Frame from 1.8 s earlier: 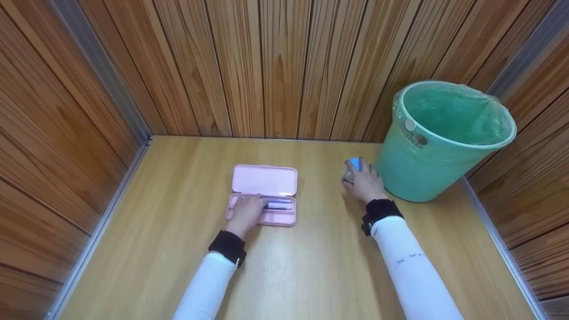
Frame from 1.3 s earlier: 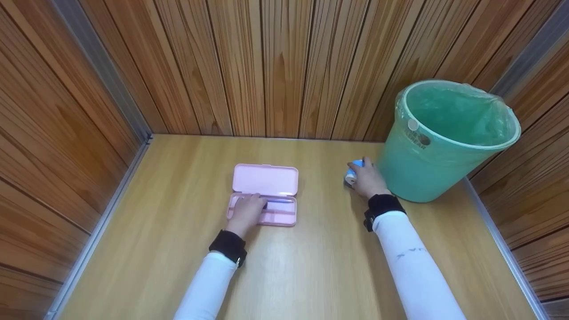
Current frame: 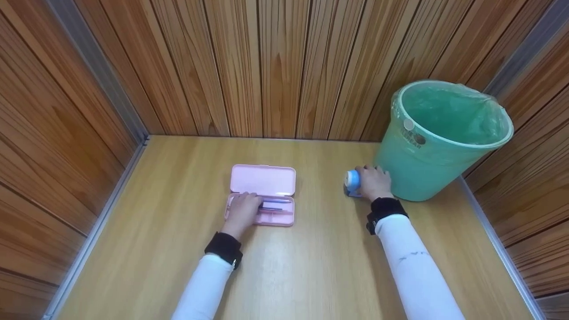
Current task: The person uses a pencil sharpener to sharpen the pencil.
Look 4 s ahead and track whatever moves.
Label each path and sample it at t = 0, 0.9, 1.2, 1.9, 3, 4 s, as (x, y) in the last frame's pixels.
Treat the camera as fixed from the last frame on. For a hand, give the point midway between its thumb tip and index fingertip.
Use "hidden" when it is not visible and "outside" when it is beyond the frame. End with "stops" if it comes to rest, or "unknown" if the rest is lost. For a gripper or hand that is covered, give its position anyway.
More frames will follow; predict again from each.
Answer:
blue crank pencil sharpener: (355, 183) (343, 197) (331, 207) (321, 214) hidden (319, 215)
dark pencil with white end: (260, 207) (260, 203) (261, 203) (265, 203) (282, 216) (287, 215)
left hand: (263, 206) (261, 205) (262, 204) (267, 204) (285, 218) (294, 217)
right hand: (360, 182) (346, 197) (334, 205) (322, 212) unknown

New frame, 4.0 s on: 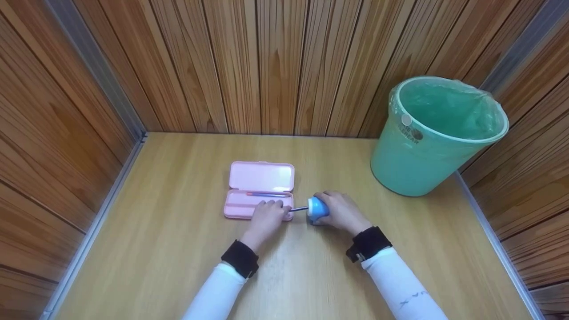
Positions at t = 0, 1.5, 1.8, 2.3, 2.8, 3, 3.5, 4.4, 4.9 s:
left hand: (293, 213) (294, 210) (294, 210) (294, 208) (293, 209) (294, 208) (295, 210) (299, 210) (312, 212)
right hand: (318, 209) (313, 211) (312, 211) (310, 211) (311, 211) (311, 211) (311, 210) (322, 210) (331, 214)

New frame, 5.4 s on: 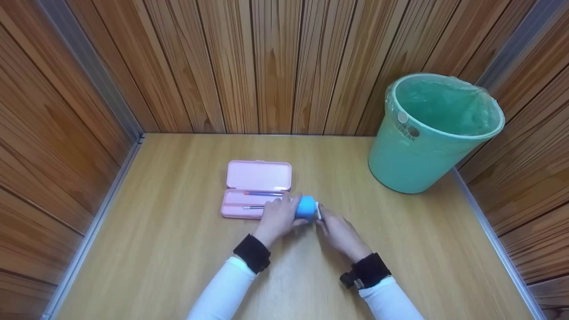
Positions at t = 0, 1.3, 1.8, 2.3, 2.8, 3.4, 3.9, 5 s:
right hand: (321, 212) (328, 212) (327, 204) (327, 196) (326, 193) (324, 197) (323, 202) (321, 219)

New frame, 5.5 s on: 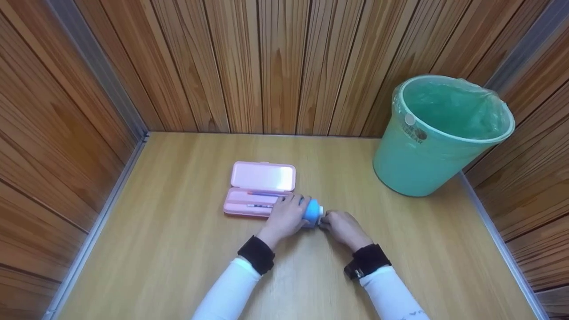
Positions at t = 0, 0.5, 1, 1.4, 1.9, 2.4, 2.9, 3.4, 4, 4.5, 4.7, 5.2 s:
right hand: (324, 226) (324, 228) (323, 228) (323, 224) (327, 225) (329, 212) (330, 202) (328, 195) stops

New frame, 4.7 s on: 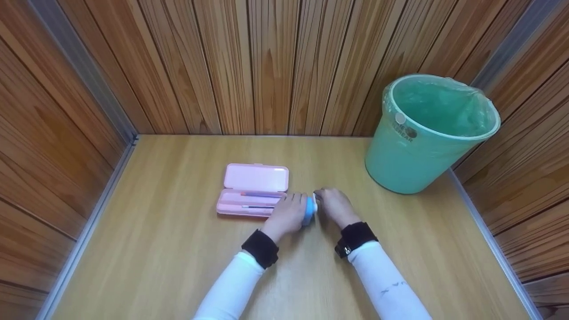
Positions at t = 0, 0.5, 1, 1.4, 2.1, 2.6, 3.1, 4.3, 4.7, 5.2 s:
right hand: (320, 196) (320, 194) (321, 203) (324, 209) (320, 223) (321, 222) (321, 222) (325, 215) (326, 217) (325, 204)

